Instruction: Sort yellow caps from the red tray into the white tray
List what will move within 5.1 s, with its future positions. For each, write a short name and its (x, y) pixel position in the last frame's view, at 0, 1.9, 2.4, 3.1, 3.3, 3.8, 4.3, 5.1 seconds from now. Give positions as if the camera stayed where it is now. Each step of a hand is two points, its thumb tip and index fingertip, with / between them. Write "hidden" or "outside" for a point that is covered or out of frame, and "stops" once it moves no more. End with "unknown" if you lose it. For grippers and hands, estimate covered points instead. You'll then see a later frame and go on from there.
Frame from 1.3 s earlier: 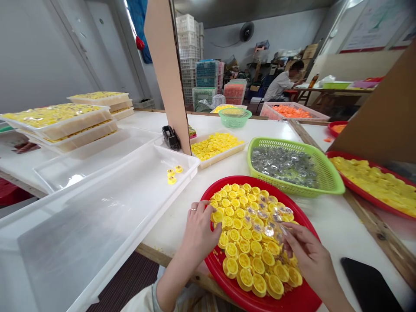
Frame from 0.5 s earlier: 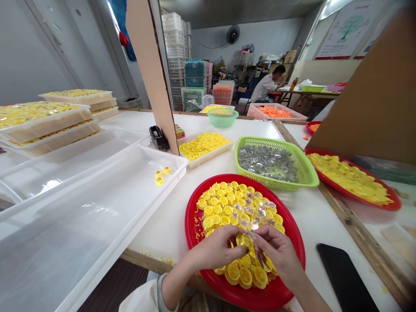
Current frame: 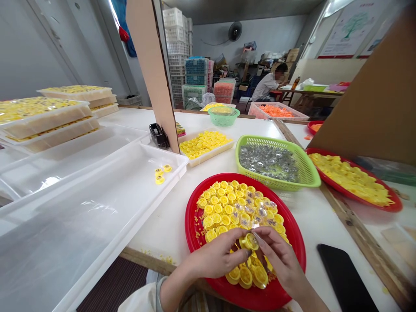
yellow round cap: (250, 242) (147, 180) stops
yellow round cap: hidden hidden hidden hidden (220, 224) (241, 238) (248, 242) (248, 243)
left hand: (249, 252)/(257, 242) (157, 162)/(151, 163) (208, 226)/(209, 218) (218, 228)/(221, 218) (223, 229)/(226, 219) (243, 247)/(243, 231) (251, 251)/(252, 235) (251, 252)/(257, 248)
right hand: (258, 238)/(252, 233) (263, 249)/(268, 246) (278, 237)/(282, 237) (269, 239)/(267, 232) (268, 239)/(266, 232) (266, 234)/(268, 233) (267, 237)/(264, 233) (254, 238)/(254, 232)

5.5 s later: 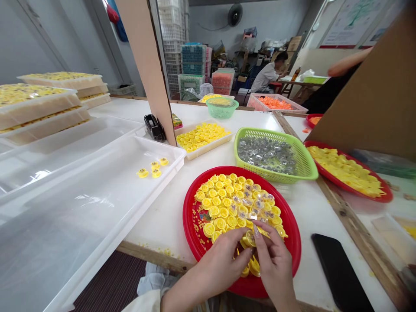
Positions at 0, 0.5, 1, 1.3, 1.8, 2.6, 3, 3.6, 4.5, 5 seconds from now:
yellow round cap: (250, 238) (256, 249) (245, 245) (248, 244) (251, 244) (249, 246) (249, 244) (250, 244) (244, 242) (196, 189)
left hand: (253, 249)/(262, 236) (263, 264)/(263, 244) (246, 258)/(247, 232) (241, 245)/(249, 236) (255, 255)/(255, 237) (247, 260)/(254, 245) (247, 255)/(248, 240) (251, 257)/(252, 241) (243, 241)/(244, 234) (192, 190)/(193, 186)
right hand: (255, 232)/(253, 224) (266, 245)/(267, 236) (257, 242)/(254, 222) (256, 243)/(257, 230) (262, 239)/(253, 228) (251, 253)/(249, 238) (256, 252)/(258, 236) (251, 251)/(253, 237) (257, 248)/(256, 221) (247, 230)/(262, 202)

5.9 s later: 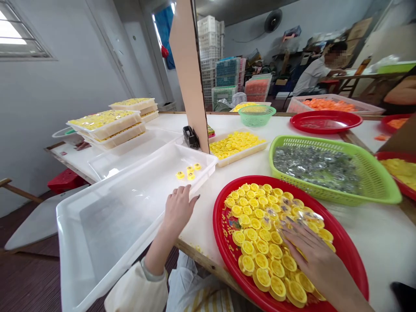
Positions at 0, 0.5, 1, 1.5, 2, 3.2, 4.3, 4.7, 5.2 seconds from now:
yellow round cap: (199, 195) (188, 195) stops
yellow round cap: (239, 237) (239, 237) (239, 237) (237, 232) (237, 229) (262, 236) (266, 242) (270, 246) (276, 252)
large white plastic tray: (132, 211) (138, 207) (150, 193) stops
left hand: (193, 193)/(189, 184) (173, 213)/(187, 198) (204, 211)/(209, 201) (235, 238)/(238, 229) (235, 234)/(237, 227) (275, 245)/(261, 233) (275, 255)/(272, 243) (269, 258)/(278, 254) (267, 268)/(283, 251)
right hand: (289, 244)/(279, 230) (294, 246)/(289, 237) (303, 237)/(302, 234) (307, 246)/(305, 241) (301, 248)/(296, 242) (293, 244)/(286, 236) (284, 244)/(277, 237) (281, 257)/(272, 241) (281, 264)/(298, 240)

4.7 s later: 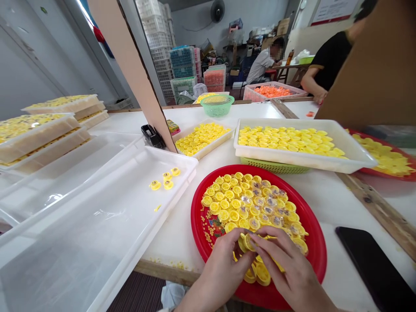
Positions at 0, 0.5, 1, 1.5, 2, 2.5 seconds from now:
yellow round cap: (250, 242) (256, 248) (259, 254) (247, 240) (247, 244) (175, 201)
left hand: (252, 254)/(258, 246) (251, 267)/(262, 242) (270, 261)/(267, 253) (246, 234)/(253, 235) (242, 233)/(252, 236) (182, 201)/(179, 195)
right hand: (262, 250)/(251, 237) (263, 257)/(274, 232) (268, 265)/(283, 242) (258, 259)/(265, 225) (251, 251)/(251, 227) (294, 233)/(287, 215)

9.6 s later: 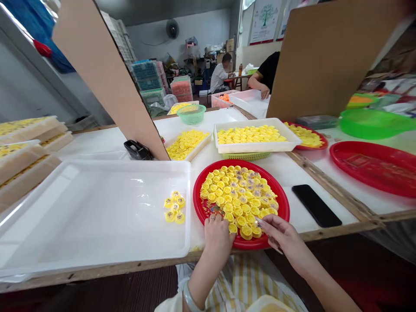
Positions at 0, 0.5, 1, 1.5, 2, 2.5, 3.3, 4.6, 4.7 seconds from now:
yellow round cap: (232, 229) (248, 228) (243, 205) (238, 198) (238, 203) (242, 209) (229, 221) (174, 230) (174, 230)
yellow round cap: hidden (229, 209) (229, 209) (229, 209) (229, 209) (229, 209) (229, 209) (231, 220) (229, 221)
left hand: (234, 233)/(228, 228) (245, 240)/(243, 231) (244, 215)/(243, 205) (241, 219)/(238, 198) (242, 214)/(242, 205) (246, 220)/(245, 210) (228, 230)/(229, 220) (231, 223)/(229, 217) (230, 224)/(228, 217)
right hand: (259, 220)/(263, 226) (266, 215)/(266, 221) (252, 199)/(252, 209) (243, 201)/(245, 213) (242, 207)/(244, 219) (249, 214)/(247, 225) (237, 220)/(236, 217) (246, 199)/(240, 196) (247, 199)/(240, 195)

